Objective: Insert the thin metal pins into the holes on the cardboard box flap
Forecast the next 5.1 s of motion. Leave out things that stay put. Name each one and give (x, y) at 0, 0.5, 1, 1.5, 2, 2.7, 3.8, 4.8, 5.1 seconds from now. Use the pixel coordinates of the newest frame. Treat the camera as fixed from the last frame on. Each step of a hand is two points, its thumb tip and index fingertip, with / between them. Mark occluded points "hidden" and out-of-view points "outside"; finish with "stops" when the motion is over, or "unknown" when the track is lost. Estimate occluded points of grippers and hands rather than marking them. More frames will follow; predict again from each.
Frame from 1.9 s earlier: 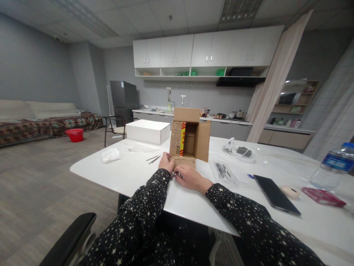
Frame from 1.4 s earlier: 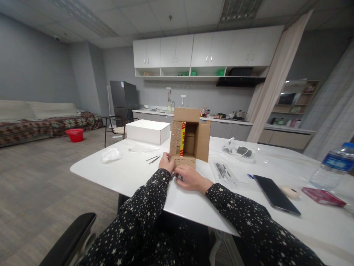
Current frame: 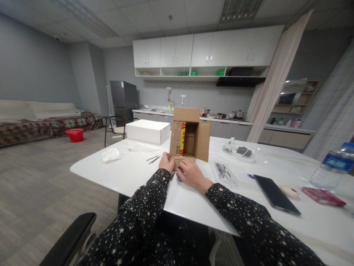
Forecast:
thin metal pin: (179, 168) (183, 161) (186, 158) (187, 158) (188, 158) hidden hidden hidden hidden
right hand: (179, 170)/(179, 171) (182, 165)/(182, 161) (186, 164)/(185, 162) (188, 163)/(188, 163) (190, 162)/(189, 162) (192, 161)/(190, 161) (190, 161)/(188, 161) (183, 163)/(181, 163) (179, 171)/(177, 171)

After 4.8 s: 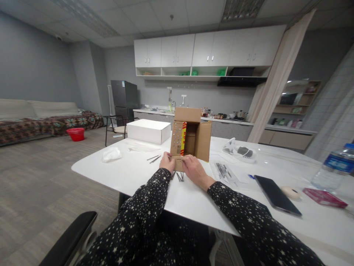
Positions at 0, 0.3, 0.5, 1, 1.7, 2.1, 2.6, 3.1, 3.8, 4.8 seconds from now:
right hand: (183, 162)/(182, 162) (180, 170)/(177, 170) (179, 173)/(176, 173) (179, 177)/(177, 178) (179, 178)/(178, 179) (185, 164)/(184, 162) (191, 161)/(191, 159) stops

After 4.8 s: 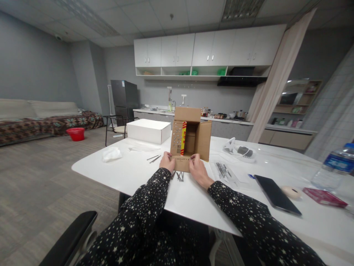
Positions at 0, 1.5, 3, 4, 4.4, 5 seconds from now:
right hand: (192, 160)/(191, 158) (179, 171)/(176, 172) (176, 179)/(172, 176) (174, 181)/(171, 177) stops

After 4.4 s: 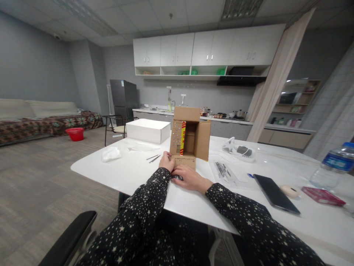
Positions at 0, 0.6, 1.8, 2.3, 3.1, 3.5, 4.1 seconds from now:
thin metal pin: hidden hidden hidden hidden (176, 169) (181, 160) (181, 157)
right hand: (173, 180)/(171, 178) (172, 180)/(173, 176) (174, 174)/(174, 175) (174, 175)/(174, 176) (177, 171)/(175, 171) (183, 164)/(181, 164) (184, 162)/(182, 161)

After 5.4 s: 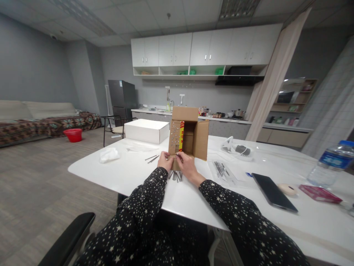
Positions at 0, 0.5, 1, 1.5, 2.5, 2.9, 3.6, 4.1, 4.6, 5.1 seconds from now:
right hand: (177, 157)/(175, 156) (176, 157)/(175, 155) (175, 157)/(173, 155) (174, 158)/(173, 158) (176, 159)/(175, 158) (176, 159)/(172, 155) (175, 160)/(173, 159) (175, 161)/(174, 160) (174, 164)/(175, 165) (174, 165)/(176, 168)

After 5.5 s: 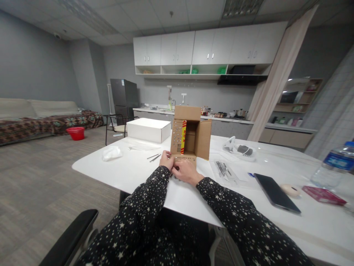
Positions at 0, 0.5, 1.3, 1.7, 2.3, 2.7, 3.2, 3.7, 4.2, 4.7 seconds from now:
left hand: (173, 158)/(171, 155) (173, 158)/(171, 155) (173, 158)/(171, 155) (173, 158)/(170, 155) (173, 158)/(170, 155) (172, 158)/(170, 155) (173, 157)/(171, 154) (170, 154)/(170, 155) stops
right hand: (174, 169)/(176, 172) (169, 175)/(171, 170) (167, 177)/(170, 169) (167, 177)/(169, 168) (168, 177)/(169, 168) (167, 174)/(168, 167) (170, 170)/(169, 168) (172, 166)/(172, 169) (173, 163)/(172, 169) (173, 168)/(170, 169)

